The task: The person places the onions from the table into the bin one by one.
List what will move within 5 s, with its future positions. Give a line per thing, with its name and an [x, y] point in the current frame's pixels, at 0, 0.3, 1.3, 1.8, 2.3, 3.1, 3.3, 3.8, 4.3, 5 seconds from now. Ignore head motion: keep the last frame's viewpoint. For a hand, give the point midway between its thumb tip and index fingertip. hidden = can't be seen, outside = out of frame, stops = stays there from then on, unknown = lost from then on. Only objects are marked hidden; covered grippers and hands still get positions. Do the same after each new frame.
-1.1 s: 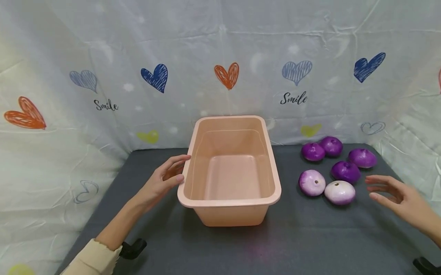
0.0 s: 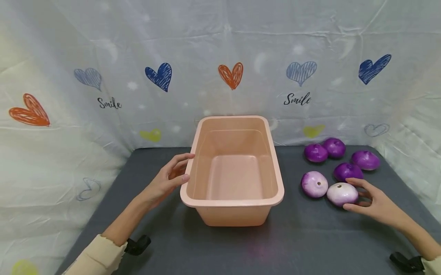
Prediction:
white and purple onion: [342, 194] [343, 194] [338, 167] [319, 152] [298, 142] [262, 140] [213, 197] stops
right hand: [329, 190] [324, 190] [323, 164] [305, 150] [286, 140] [250, 138] [250, 139] [272, 144] [293, 155] [316, 171]

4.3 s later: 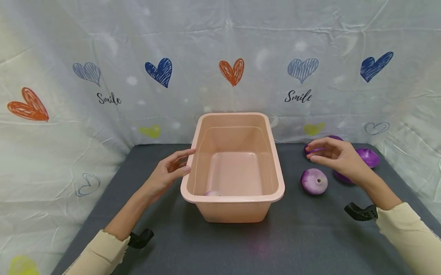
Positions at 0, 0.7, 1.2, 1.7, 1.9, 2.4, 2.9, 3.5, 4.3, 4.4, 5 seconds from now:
white and purple onion: [314, 181] [314, 181] [314, 181] [314, 181] [314, 181] [314, 182] [316, 181] [333, 167] [317, 150] [314, 147] [296, 138]
right hand: [294, 153] [317, 169] [320, 177] [307, 177] [303, 177] [297, 179] [300, 177] [318, 164] [302, 146] [299, 144] [283, 135]

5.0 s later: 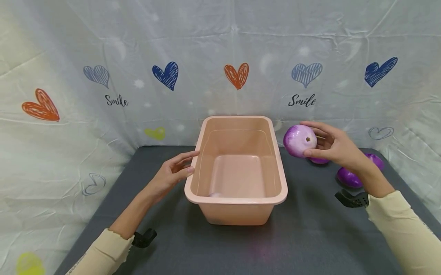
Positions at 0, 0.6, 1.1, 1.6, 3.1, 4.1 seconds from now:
white and purple onion: [300, 141] [278, 139] [246, 195] stops
right hand: [286, 138] [265, 136] [256, 139] [272, 146] [331, 163] [349, 172]

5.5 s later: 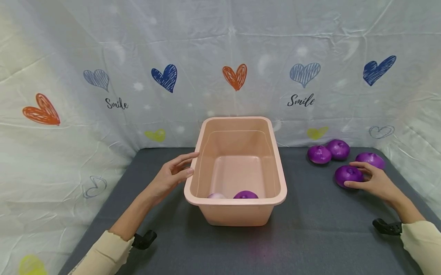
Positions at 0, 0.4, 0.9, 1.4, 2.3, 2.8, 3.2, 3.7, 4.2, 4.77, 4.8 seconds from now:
purple onion: [349, 176] [349, 176] [354, 176] [351, 173] [324, 160] [307, 146] [289, 142] [265, 145] [260, 156] [251, 175] [251, 175]
right hand: [330, 172] [333, 171] [337, 169] [334, 166] [310, 155] [293, 141] [276, 137] [256, 140] [256, 140] [279, 146] [280, 146]

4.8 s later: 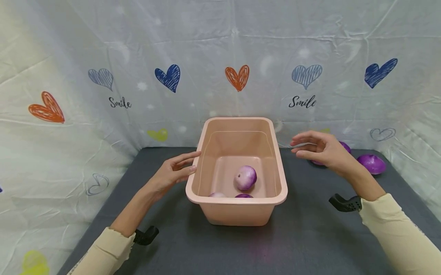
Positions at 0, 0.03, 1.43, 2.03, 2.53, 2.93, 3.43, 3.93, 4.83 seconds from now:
right hand: [280, 146] [282, 147] [343, 167] [360, 172] [364, 172] [363, 169] [365, 165] [358, 160] [353, 162]

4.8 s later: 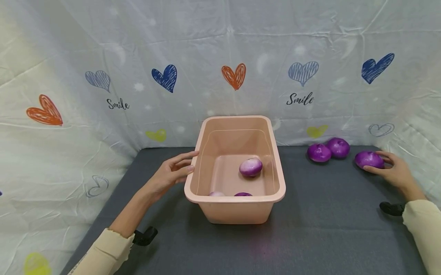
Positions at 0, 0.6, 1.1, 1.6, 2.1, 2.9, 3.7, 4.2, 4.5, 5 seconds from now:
purple onion: [369, 160] [368, 159] [357, 156] [343, 156] [326, 152] [302, 143] [269, 136] [225, 182] stops
right hand: [352, 159] [351, 157] [340, 154] [329, 154] [313, 151] [290, 142] [261, 135] [249, 140] [257, 143] [280, 148]

